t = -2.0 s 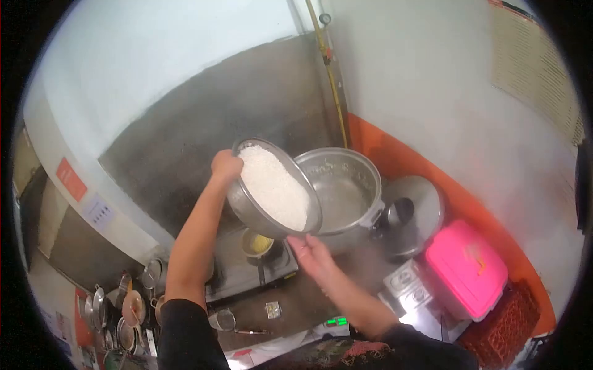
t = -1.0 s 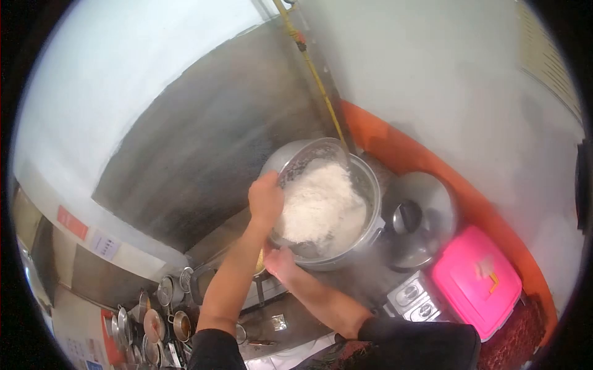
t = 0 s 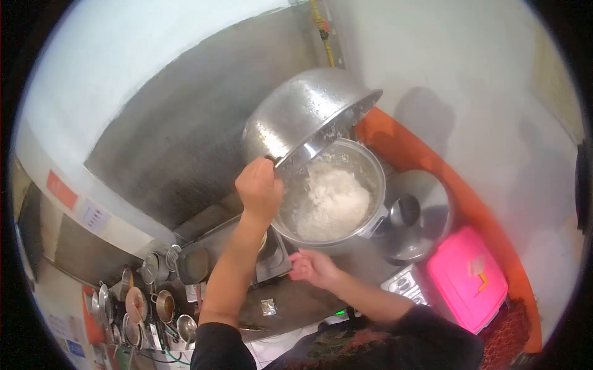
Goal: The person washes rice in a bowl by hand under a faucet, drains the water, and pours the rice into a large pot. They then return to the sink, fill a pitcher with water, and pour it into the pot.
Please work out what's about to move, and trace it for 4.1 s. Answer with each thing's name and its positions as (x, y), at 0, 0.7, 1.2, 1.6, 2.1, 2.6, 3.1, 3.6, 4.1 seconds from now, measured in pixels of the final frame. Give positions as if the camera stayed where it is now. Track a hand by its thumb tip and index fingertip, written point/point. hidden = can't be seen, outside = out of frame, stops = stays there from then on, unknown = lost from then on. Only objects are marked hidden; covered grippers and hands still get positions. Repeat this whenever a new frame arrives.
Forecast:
large stainless steel bowl: (309, 118) (304, 167) (307, 161) (318, 153) (331, 120) (315, 126) (299, 178) (278, 189) (266, 319)
left hand: (271, 174)/(268, 176) (284, 203)/(283, 205) (280, 190)/(280, 193) (272, 186)/(273, 185) (296, 175)/(296, 182) (298, 183)/(297, 181) (284, 247)/(286, 242) (270, 263)/(253, 254) (288, 367)/(271, 369)
right hand: (302, 251)/(292, 259) (381, 238)/(372, 243) (310, 164)/(302, 160) (331, 121)/(324, 115) (308, 164)/(302, 169) (334, 180)/(318, 185) (345, 125)/(330, 133) (352, 126)/(348, 132) (384, 54)/(367, 53)

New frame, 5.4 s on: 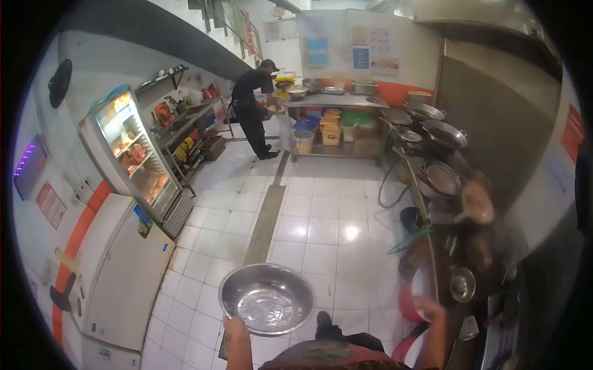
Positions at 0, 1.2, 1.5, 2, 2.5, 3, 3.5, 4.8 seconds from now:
large stainless steel bowl: (267, 299) (208, 170) (203, 151) (193, 139) (189, 115) (179, 115) (180, 111) (184, 108)
left hand: (237, 319)/(233, 311) (195, 180)/(194, 179) (192, 158)/(190, 158) (184, 144)/(183, 144) (183, 119)/(181, 119) (175, 115)/(171, 117) (178, 109)/(175, 111) (186, 104)/(183, 107)
right hand: (422, 296)/(416, 294) (308, 186)/(311, 190) (278, 150)/(279, 152) (240, 129)/(241, 132) (215, 108)/(214, 110) (204, 104)/(204, 106) (194, 105)/(194, 106) (200, 106)/(200, 107)

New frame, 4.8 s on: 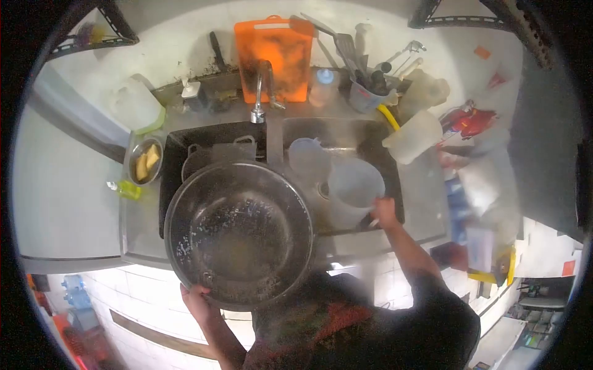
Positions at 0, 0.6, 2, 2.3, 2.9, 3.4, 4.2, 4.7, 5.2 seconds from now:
large stainless steel bowl: (239, 235) (267, 222) (267, 215) (270, 214) (268, 216) (273, 214) (277, 213) stops
large translucent plastic pitcher: (354, 192) (374, 190) (339, 245) (345, 250) (343, 236) (359, 214) (433, 102) (446, 137) (432, 140)
left hand: (205, 291)/(192, 272) (226, 259)/(219, 250) (210, 240)/(220, 233) (215, 241)/(225, 236) (215, 245)/(225, 237) (219, 247)/(228, 238) stops
right hand: (373, 201)/(372, 198) (420, 196)/(417, 182) (360, 235)/(363, 198) (348, 236)/(349, 198) (306, 244)/(318, 218) (286, 201)/(309, 185) (421, 150)/(421, 138) (425, 164)/(424, 153) (419, 171)/(414, 161)

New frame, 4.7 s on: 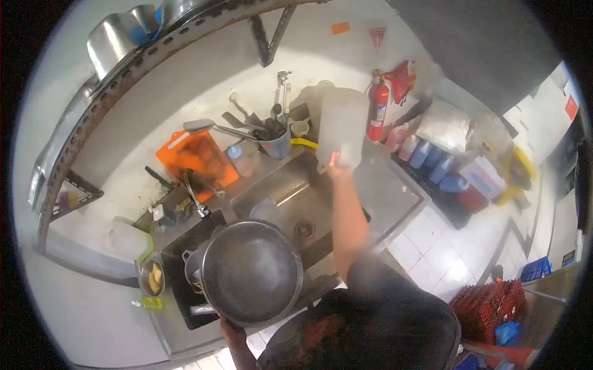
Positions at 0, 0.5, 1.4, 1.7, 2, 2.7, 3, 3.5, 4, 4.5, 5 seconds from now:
large stainless steel bowl: (251, 273) (251, 273) (250, 276) (250, 279) (246, 283) (245, 281) (240, 276) (237, 261) (230, 285) outside outside
large translucent plastic pitcher: (342, 129) (338, 139) (337, 141) (337, 141) (337, 141) (337, 141) (337, 141) (337, 141) (337, 141) hidden hidden
left hand: (221, 313)/(227, 305) (218, 312)/(226, 304) (220, 306)/(217, 300) (220, 309)/(217, 303) (215, 311)/(213, 305) (214, 312)/(213, 307) (210, 309)/(208, 304) (215, 299)/(212, 295) (221, 329)/(217, 324) outside unknown
right hand: (349, 161)/(342, 153) (354, 169)/(345, 164) (288, 228)/(284, 230) (292, 232)/(289, 235) (289, 234)/(287, 236) (290, 233)/(286, 236) (286, 229)/(282, 233) (277, 209)/(276, 212) (248, 223)/(248, 224) (195, 325)/(198, 318) outside

